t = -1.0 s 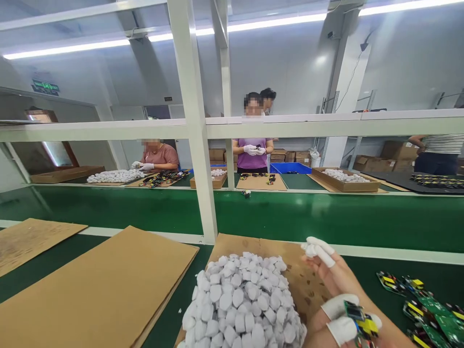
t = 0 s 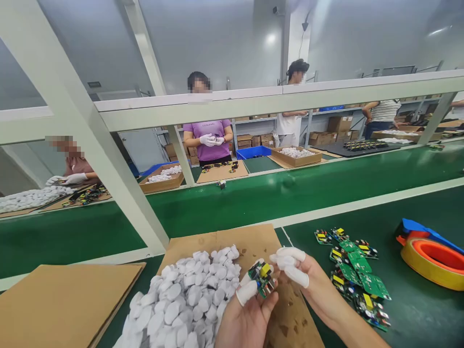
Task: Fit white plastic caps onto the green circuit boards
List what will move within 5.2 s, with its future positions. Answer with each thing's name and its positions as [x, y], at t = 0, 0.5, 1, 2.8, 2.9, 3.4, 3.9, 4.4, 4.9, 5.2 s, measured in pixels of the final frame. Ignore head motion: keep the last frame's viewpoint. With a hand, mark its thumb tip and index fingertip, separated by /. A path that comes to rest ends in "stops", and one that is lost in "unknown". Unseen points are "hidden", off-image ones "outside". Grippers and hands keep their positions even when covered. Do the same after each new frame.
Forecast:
green circuit board: [262, 277] [278, 291] [292, 311] outside outside [309, 344] [305, 336] [302, 324] [298, 314] [298, 313]
white plastic cap: [276, 259] [283, 260] [292, 294] outside outside outside [317, 339] [311, 320] [304, 308] [301, 302]
left hand: [257, 282]/[257, 265] [272, 288]/[272, 276] [287, 303]/[292, 287] [295, 331]/[298, 309] [298, 330]/[302, 314] outside/[312, 301] outside/[320, 325] outside/[310, 315] [316, 329]/[307, 304] [303, 307]/[300, 297]
right hand: [283, 266]/[277, 253] [288, 257]/[282, 250] [306, 307]/[294, 289] outside/[301, 336] outside/[299, 341] outside/[300, 314] outside/[299, 330] [307, 339]/[294, 307] [294, 323]/[277, 303] [293, 311]/[274, 286]

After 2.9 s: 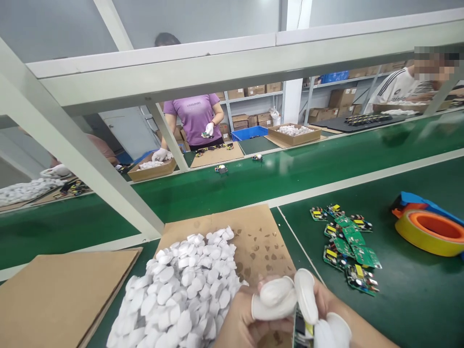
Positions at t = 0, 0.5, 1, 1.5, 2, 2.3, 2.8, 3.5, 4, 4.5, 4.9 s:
green circuit board: [303, 329] [298, 326] [294, 321] [292, 305] [288, 295] [288, 294] [281, 290] [294, 313] [301, 333] [308, 342] [298, 327]
white plastic cap: [323, 335] [315, 331] [307, 322] [301, 302] [294, 289] [291, 283] [281, 278] [308, 321] [318, 341] [322, 346] [309, 337]
left hand: [287, 311]/[292, 294] outside/[303, 282] outside/[310, 307] [311, 343]/[301, 294] [306, 309]/[298, 283] [293, 289]/[291, 277] [278, 281]/[284, 274] outside/[301, 291] outside/[278, 303] outside/[331, 316] outside/[311, 293]
right hand: [336, 338]/[289, 315] outside/[289, 295] [316, 344]/[289, 311] [296, 321]/[283, 289] [283, 305]/[267, 284] [283, 292]/[265, 267] [283, 280]/[258, 264] [319, 294]/[289, 280] [340, 332]/[290, 299] unknown

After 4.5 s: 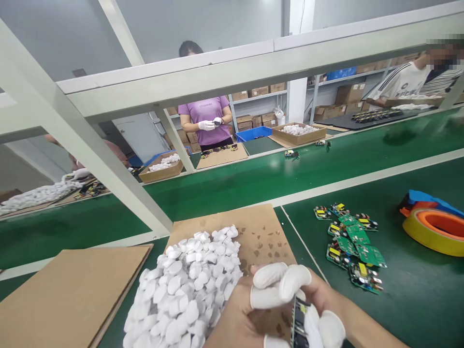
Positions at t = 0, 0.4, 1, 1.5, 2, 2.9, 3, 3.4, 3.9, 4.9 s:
green circuit board: hidden hidden [290, 289] hidden hidden hidden hidden [287, 282] [281, 293] [260, 203]
white plastic cap: hidden hidden [297, 293] hidden hidden hidden hidden [290, 278] [282, 283] [262, 199]
left hand: outside/[323, 302] outside/[307, 284] [298, 328]/[292, 274] [284, 326]/[292, 270] [276, 298]/[298, 281] [308, 320]/[311, 297] [310, 327]/[304, 291] [299, 310]/[292, 279] [282, 275]/[291, 280] [261, 262]/[269, 254]

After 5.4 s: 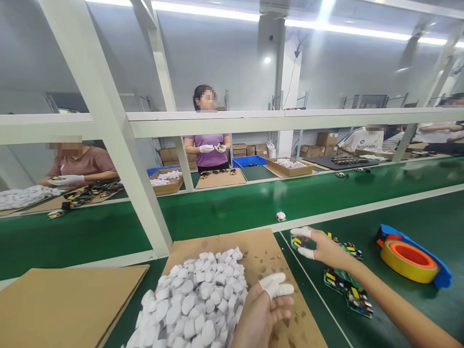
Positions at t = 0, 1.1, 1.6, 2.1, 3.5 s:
green circuit board: [299, 242] [286, 289] [288, 296] [283, 291] [290, 250]
white plastic cap: hidden [240, 258] [242, 259] [251, 267] [291, 270]
left hand: [277, 280]/[280, 274] [294, 288]/[298, 281] [287, 282]/[296, 286] [287, 279]/[295, 280] [265, 269]/[273, 261]
right hand: [301, 249]/[291, 236] [232, 260]/[229, 255] [248, 265]/[238, 260] [255, 272]/[258, 277] [285, 281]/[275, 265]

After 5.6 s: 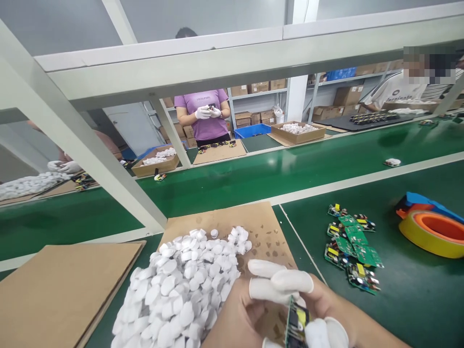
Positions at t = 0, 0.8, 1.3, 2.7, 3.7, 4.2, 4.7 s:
green circuit board: [297, 324] [292, 321] [286, 307] [286, 297] [290, 299] [293, 317] [307, 336]
white plastic cap: [316, 333] [308, 324] [300, 311] [292, 287] [292, 282] [296, 308] [325, 347]
left hand: outside/[281, 296] [272, 270]/[291, 282] [295, 345]/[287, 268] [294, 289]/[297, 291] [283, 281]/[296, 278] [281, 315]/[295, 293] unknown
right hand: outside/[266, 290] [307, 345]/[283, 313] [311, 334]/[277, 292] [283, 291]/[261, 277] [291, 292]/[265, 268] [318, 312]/[262, 287] [337, 338]/[281, 299]

